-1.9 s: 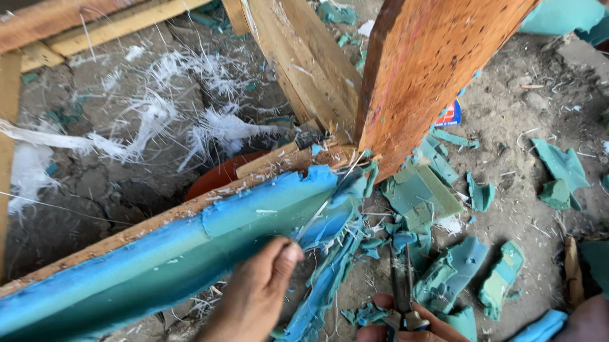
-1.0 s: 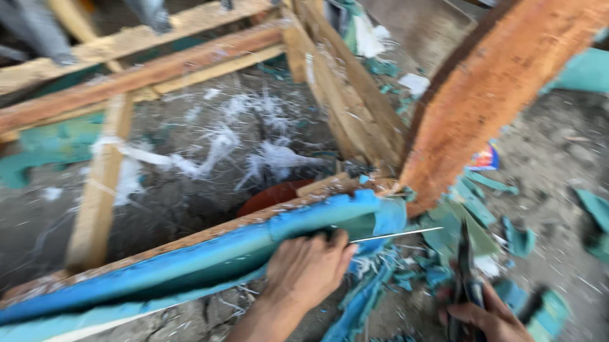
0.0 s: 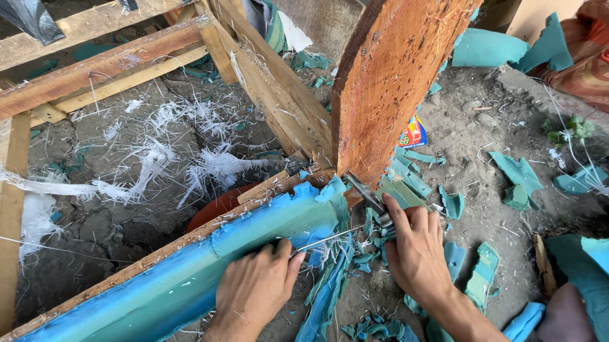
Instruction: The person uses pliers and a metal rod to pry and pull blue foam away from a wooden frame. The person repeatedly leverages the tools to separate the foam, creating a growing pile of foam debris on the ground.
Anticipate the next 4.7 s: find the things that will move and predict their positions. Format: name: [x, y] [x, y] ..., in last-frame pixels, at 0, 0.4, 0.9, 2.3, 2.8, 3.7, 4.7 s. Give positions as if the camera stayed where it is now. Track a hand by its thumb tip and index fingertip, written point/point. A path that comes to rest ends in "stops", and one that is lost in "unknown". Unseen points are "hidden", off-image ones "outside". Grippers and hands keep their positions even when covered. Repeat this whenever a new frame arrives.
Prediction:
long screwdriver with black handle: [314, 244] [307, 248] [301, 241] [325, 239] [353, 248] [371, 232] [266, 194]
needle-nose pliers: [378, 209] [375, 206] [396, 257] [409, 182] [439, 236] [379, 325] [417, 172]
long blue-green foam sheet: [195, 271] [242, 242] [271, 218] [192, 273] [195, 267] [184, 277] [184, 277]
left hand: [300, 256]/[286, 241] [291, 263]/[281, 238] [294, 253]/[282, 232] [304, 255]/[292, 241] [312, 278]/[306, 254] [355, 304]/[347, 278] [243, 250]/[233, 246]
right hand: [395, 245]/[388, 195] [401, 241]/[392, 200] [393, 276]/[394, 248] [410, 207]/[396, 179] [447, 267]/[431, 249] outside/[364, 324] [437, 198]/[407, 167]

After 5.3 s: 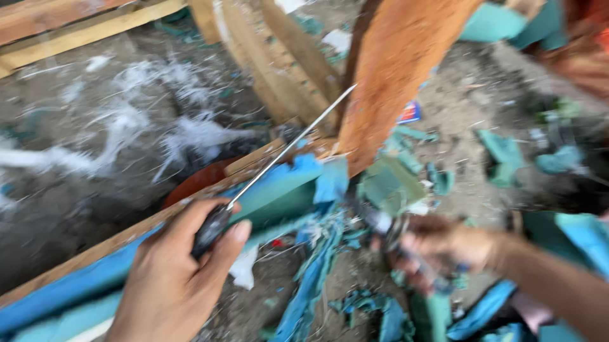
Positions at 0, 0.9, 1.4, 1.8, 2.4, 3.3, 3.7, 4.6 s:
long screwdriver with black handle: [266, 168] [307, 205] [324, 227] [353, 256] [298, 230] [330, 229] [314, 224] [314, 223]
needle-nose pliers: [388, 228] [354, 264] [363, 265] [368, 267] [377, 256] [371, 240] [373, 237] [373, 232]
long blue-green foam sheet: [257, 204] [277, 196] [268, 203] [142, 255] [122, 267] stops
left hand: [237, 229]/[226, 217] [273, 232]/[266, 212] [289, 241]/[285, 221] [276, 252]/[264, 232] [334, 256]/[324, 250] [363, 256]/[354, 249] [339, 246]/[342, 242] [342, 255]/[347, 249]
right hand: [406, 236]/[375, 242] [349, 285]/[343, 272] [349, 281]/[343, 260] [365, 278]/[355, 261] [360, 258]/[358, 244] [380, 247]/[377, 245] [392, 254]/[372, 247] [378, 244]/[370, 243]

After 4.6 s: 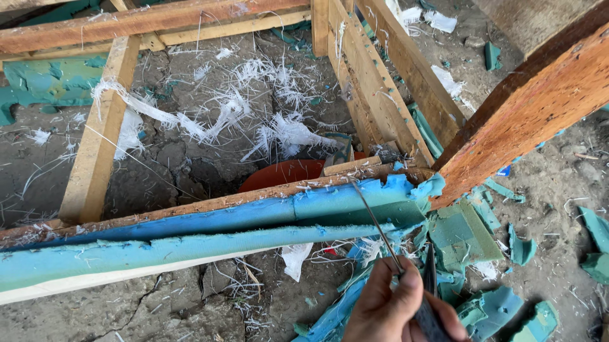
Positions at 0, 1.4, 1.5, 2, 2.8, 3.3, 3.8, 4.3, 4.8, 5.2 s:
long screwdriver with black handle: [388, 247] [321, 206] [349, 222] [287, 312] [357, 314] [369, 323] [365, 308] [362, 336] [349, 333] [353, 304]
needle-nose pliers: [430, 277] outside outside outside [414, 270] [412, 270] [427, 306] [407, 324] [405, 283] [412, 329]
left hand: [411, 287]/[415, 284] [313, 239]/[285, 208] [332, 268]/[298, 233] outside/[275, 320] outside/[355, 330] outside outside outside outside outside/[336, 334]

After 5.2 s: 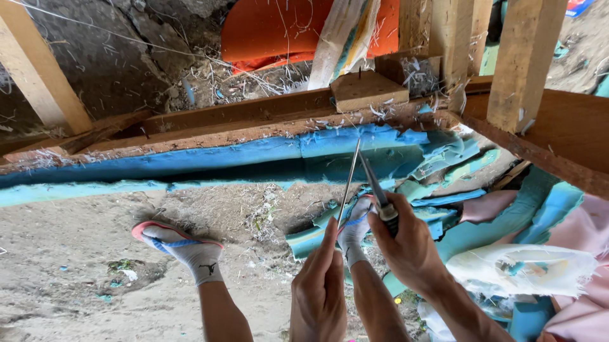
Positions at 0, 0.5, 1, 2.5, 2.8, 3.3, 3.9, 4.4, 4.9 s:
long screwdriver with black handle: [344, 199] [329, 210] [323, 200] [350, 176] [345, 160] [321, 242] [318, 238] [314, 218] [325, 205]
needle-nose pliers: [383, 204] [426, 175] [400, 184] [412, 204] [405, 195] [402, 193] [379, 164] [378, 209] [375, 180]
left hand: [335, 255]/[329, 220] [320, 266]/[317, 234] [316, 255]/[310, 221] [347, 195]/[359, 190] [335, 170]/[345, 179] [312, 255]/[324, 266] [312, 255]/[324, 267] [309, 245]/[329, 244] [321, 247]/[324, 219]
right hand: [375, 218]/[378, 205] [429, 204]/[436, 173] [421, 204]/[420, 187] [400, 222]/[398, 199] [393, 216]/[388, 189] [394, 211]/[386, 190] [368, 179]/[376, 169] [378, 227]/[345, 203] [360, 191]/[368, 182]

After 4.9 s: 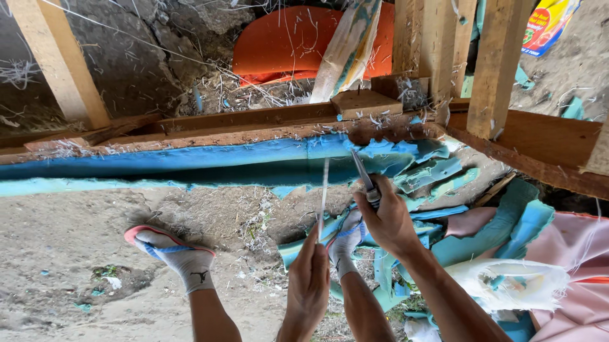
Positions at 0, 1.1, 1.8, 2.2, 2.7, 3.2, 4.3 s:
long screwdriver with black handle: [323, 209] [330, 200] [342, 206] [345, 210] [339, 173] [307, 214] [303, 230]
needle-nose pliers: [369, 188] [360, 204] [382, 223] [388, 227] [400, 226] [366, 202] [366, 195]
left hand: [317, 248]/[321, 223] [324, 250]/[321, 220] [340, 246]/[337, 218] [341, 243]/[340, 216] [336, 186]/[346, 176] [305, 226]/[318, 223] [303, 248]/[317, 241]
right hand: [355, 198]/[362, 190] [356, 216]/[334, 205] [370, 234]/[361, 213] [375, 237]/[366, 215] [385, 236]/[381, 214] [366, 219]/[342, 198] [358, 207]/[352, 193]

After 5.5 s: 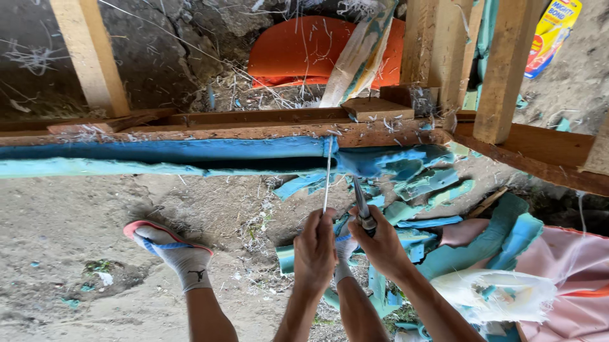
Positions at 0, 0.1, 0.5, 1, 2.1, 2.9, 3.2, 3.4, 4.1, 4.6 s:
long screwdriver with black handle: [326, 190] [328, 195] [334, 219] [331, 183] [327, 173] [304, 244] [298, 245] [300, 238] [305, 220] [316, 197]
needle-nose pliers: [364, 215] [364, 217] [377, 237] [397, 237] [403, 220] [352, 191] [353, 202] [350, 198] [342, 171] [352, 207]
left hand: [324, 218]/[338, 218] [326, 221]/[339, 225] [332, 228]/[354, 229] [333, 198]/[344, 202] [327, 181]/[340, 195] [297, 261]/[309, 270] [293, 265]/[305, 271] [296, 258]/[308, 265] [306, 249]/[316, 241] [313, 230]/[322, 211]
right hand: [351, 224]/[352, 213] [349, 226]/[350, 213] [357, 241]/[360, 228] [378, 241]/[379, 224] [384, 230]/[383, 208] [339, 206]/[346, 205] [340, 216]/[339, 198] [338, 211]/[335, 198] [327, 159]/[337, 153] [335, 217]/[336, 199]

